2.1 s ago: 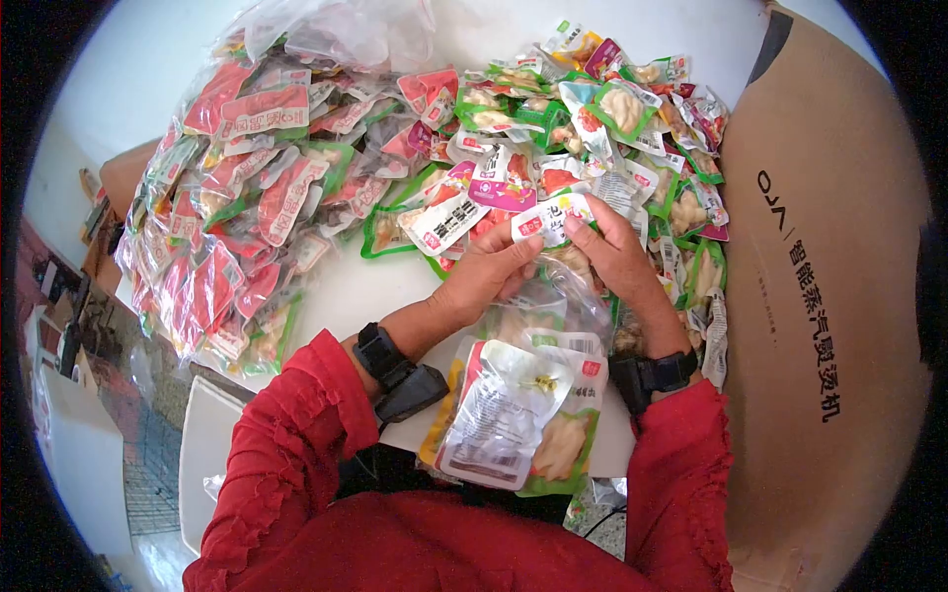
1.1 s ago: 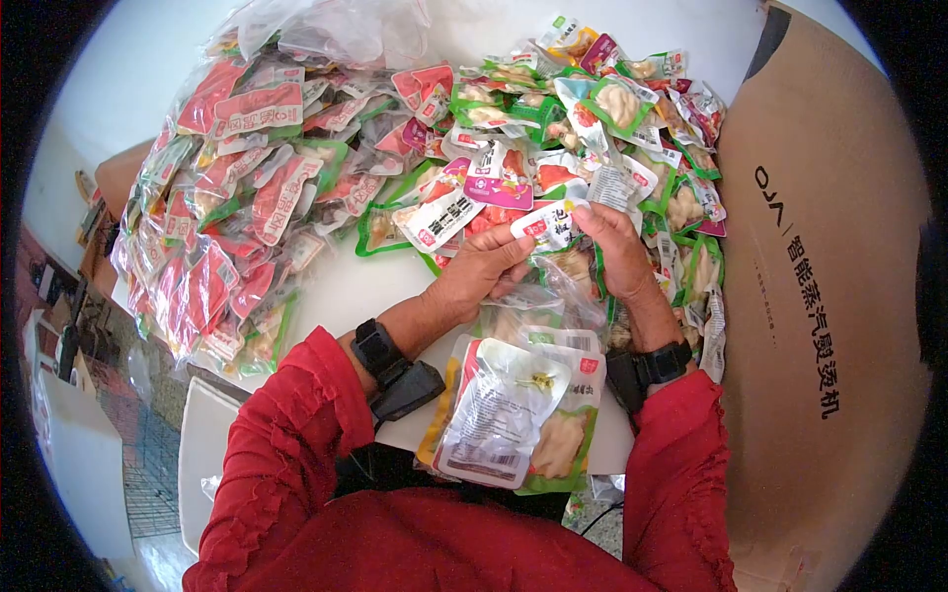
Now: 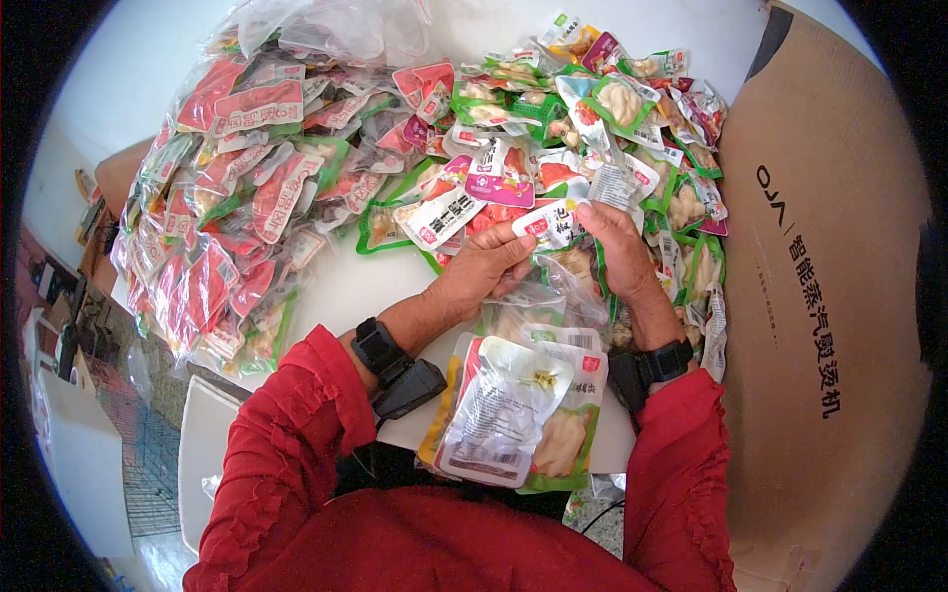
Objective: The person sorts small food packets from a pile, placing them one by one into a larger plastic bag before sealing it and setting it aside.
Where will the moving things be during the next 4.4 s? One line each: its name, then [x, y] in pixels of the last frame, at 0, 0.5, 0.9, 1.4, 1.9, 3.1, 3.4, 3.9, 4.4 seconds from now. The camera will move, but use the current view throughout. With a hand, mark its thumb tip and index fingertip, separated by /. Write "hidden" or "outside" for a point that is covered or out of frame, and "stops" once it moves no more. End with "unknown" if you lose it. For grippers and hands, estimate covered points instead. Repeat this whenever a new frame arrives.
left hand: [534, 236]/[548, 244] [533, 236]/[548, 243] [535, 235]/[549, 244] [534, 236]/[548, 244] [532, 237]/[547, 239] [532, 240]/[545, 238] [546, 251]/[552, 243] [532, 236]/[543, 253] [544, 263]/[551, 249]
right hand: [584, 206]/[564, 217] [583, 207]/[563, 217] [583, 206]/[563, 217] [588, 205]/[568, 214] [585, 205]/[564, 216] [584, 208]/[566, 217] [586, 202]/[564, 213] [583, 205]/[564, 216] [602, 194]/[581, 199]

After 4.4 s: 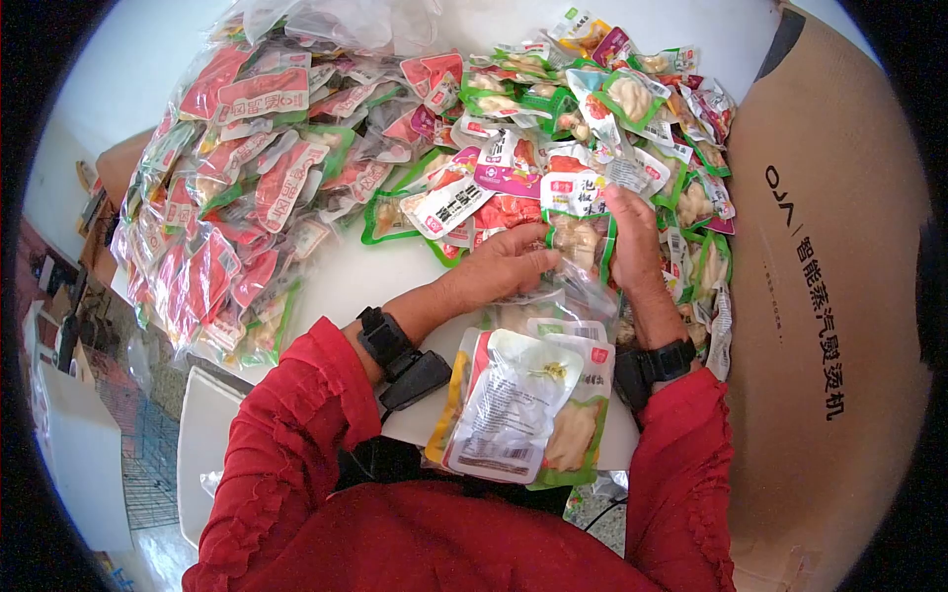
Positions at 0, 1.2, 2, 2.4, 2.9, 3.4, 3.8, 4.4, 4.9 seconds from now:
green and white food packet: [578, 228] [583, 214] [574, 236] [596, 205] [534, 288] [508, 320] [517, 330] [515, 329] [520, 321]
red food packet: [505, 213] [505, 213] [505, 213] [505, 213] [505, 213] [505, 213] [505, 213] [516, 227] [548, 180]
left hand: [553, 257]/[561, 242] [551, 252]/[561, 245] [539, 237]/[563, 241] [556, 260]/[568, 227] [554, 240]/[562, 227] [555, 246]/[550, 248] [557, 281]/[555, 287] [562, 276]/[562, 278] [539, 227]/[551, 233]
right hand: [613, 188]/[591, 193] [632, 183]/[604, 182] [614, 214]/[588, 182] [629, 179]/[621, 158] [556, 230]/[543, 208] [538, 291]/[522, 273] [597, 252]/[581, 245] [560, 244]/[562, 200] [588, 193]/[589, 191]

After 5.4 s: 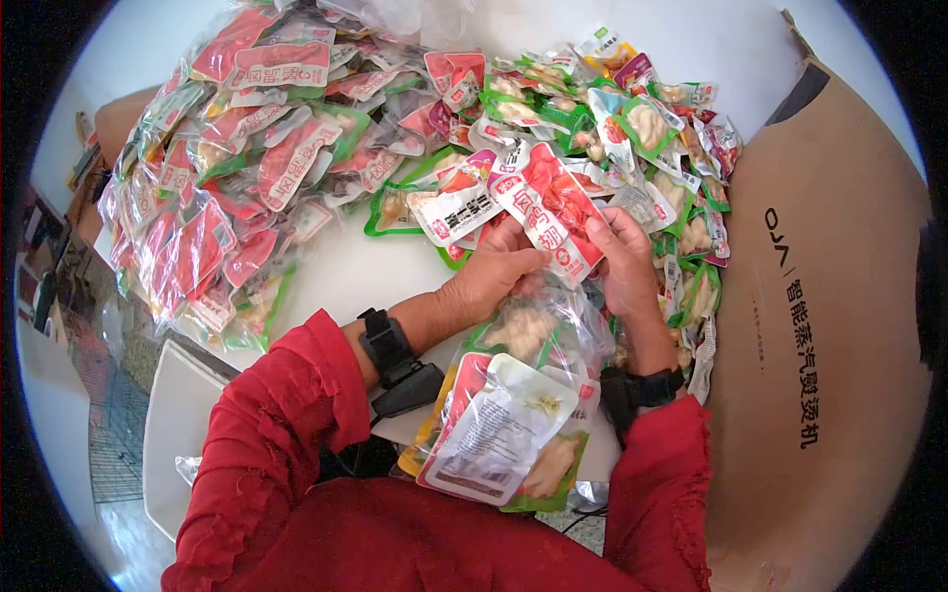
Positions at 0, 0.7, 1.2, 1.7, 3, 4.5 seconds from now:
green and white food packet: [523, 330] [522, 330] [524, 329] [524, 329] [521, 328] [504, 325]
red food packet: [551, 212] [550, 222] [557, 227] [557, 228] [589, 212] [562, 267]
left hand: [549, 253]/[551, 226] [528, 220]/[546, 239] [541, 230]/[551, 246] [533, 224]/[552, 244] [538, 230]/[548, 267] [549, 244]/[557, 232]
right hand: [595, 220]/[587, 220] [603, 231]/[588, 229] [614, 221]/[602, 208] [614, 224]/[601, 210] [608, 224]/[600, 212] [593, 232]/[582, 208]

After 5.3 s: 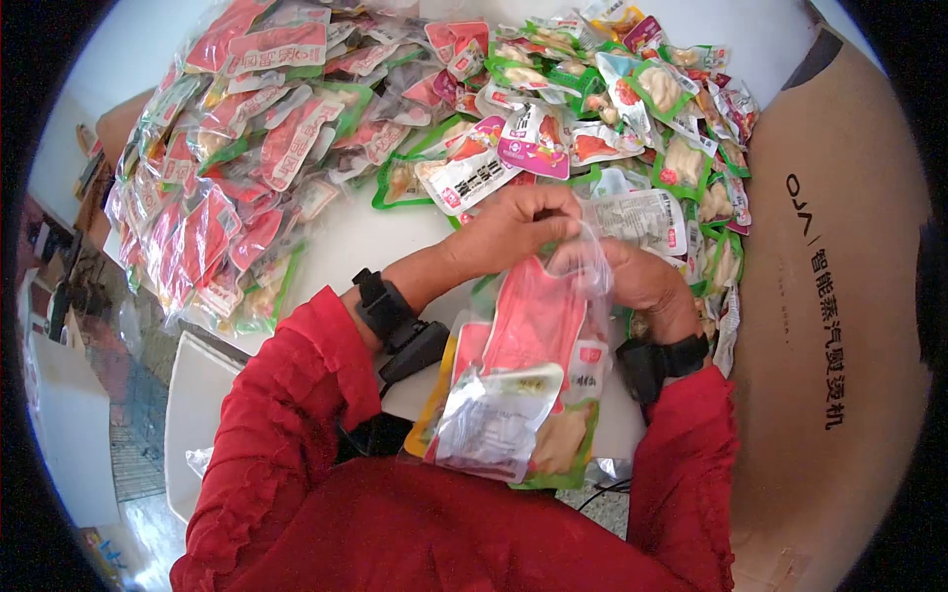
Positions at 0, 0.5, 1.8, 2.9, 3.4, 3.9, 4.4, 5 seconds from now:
red food packet: [530, 326] [542, 317] [545, 305] stops
white and magenta food packet: [637, 222] [621, 229] [599, 179] [588, 190] [585, 194] [584, 197] [592, 203] [594, 206]
left hand: [573, 231]/[575, 232] [571, 249]/[572, 254] [572, 195]/[573, 174] [569, 215]/[582, 205] [560, 210]/[551, 226] [562, 217]/[550, 232] [566, 220]/[550, 235] [568, 227]/[564, 231]
right hand: [570, 282]/[551, 273] [642, 235]/[644, 199] [657, 169]/[682, 128] [620, 196]/[608, 172] [618, 202]/[599, 175] stops

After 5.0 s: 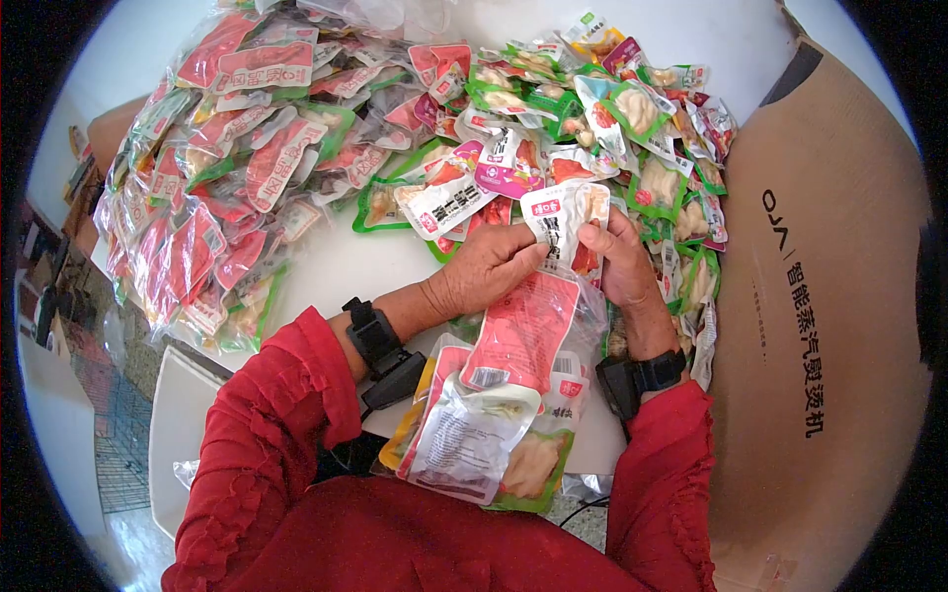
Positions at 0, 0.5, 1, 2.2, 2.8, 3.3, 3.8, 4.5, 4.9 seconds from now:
clear plastic bag of food packets: [498, 391] [499, 391] [512, 395] [520, 401] [516, 389] [520, 385] [521, 392] stops
white and magenta food packet: [567, 229] [590, 228] [612, 211] [562, 409] [550, 381] [555, 383] [566, 380] stops
green and white food packet: [624, 326] [624, 326] [624, 326] [624, 326] [624, 326] [635, 223] [606, 231] [570, 228] [570, 234]
left hand: [542, 251]/[538, 255] [546, 261]/[542, 256] [538, 251]/[541, 238] [571, 225]/[568, 216] [561, 254]/[548, 267] [569, 242]/[575, 232] [585, 247]/[597, 226] [557, 213]/[559, 223] [552, 215]/[562, 234]
right hand: [589, 227]/[567, 203] [605, 209]/[597, 194] [650, 187]/[655, 170] [547, 287]/[527, 297] [653, 277]/[657, 264] [668, 209]/[674, 208] [635, 184]/[630, 177] [589, 206]/[573, 208] [596, 207]/[573, 213]

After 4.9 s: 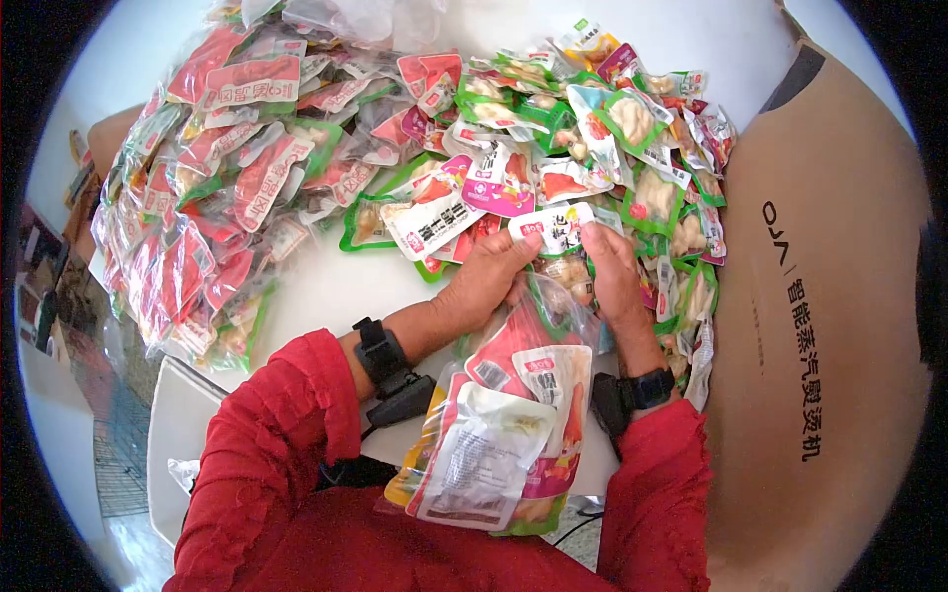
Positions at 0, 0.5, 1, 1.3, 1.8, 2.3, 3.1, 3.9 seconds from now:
green and white food packet: [560, 253] [557, 250] [565, 246] [581, 236] [549, 243] [555, 246] [559, 253] [561, 253]
left hand: [539, 234]/[551, 254] [535, 229]/[550, 244] [542, 239]/[543, 240] [560, 266]/[549, 248] [546, 242]/[560, 251] [552, 252]/[558, 256] [538, 238]/[548, 259] [546, 244]/[552, 264]
right hand: [586, 226]/[563, 231] [587, 220]/[567, 226] [589, 221]/[580, 229] [618, 209]/[604, 218] [594, 216]/[595, 202] [585, 228]/[581, 224] [592, 226]/[582, 230] [595, 227]/[582, 228]

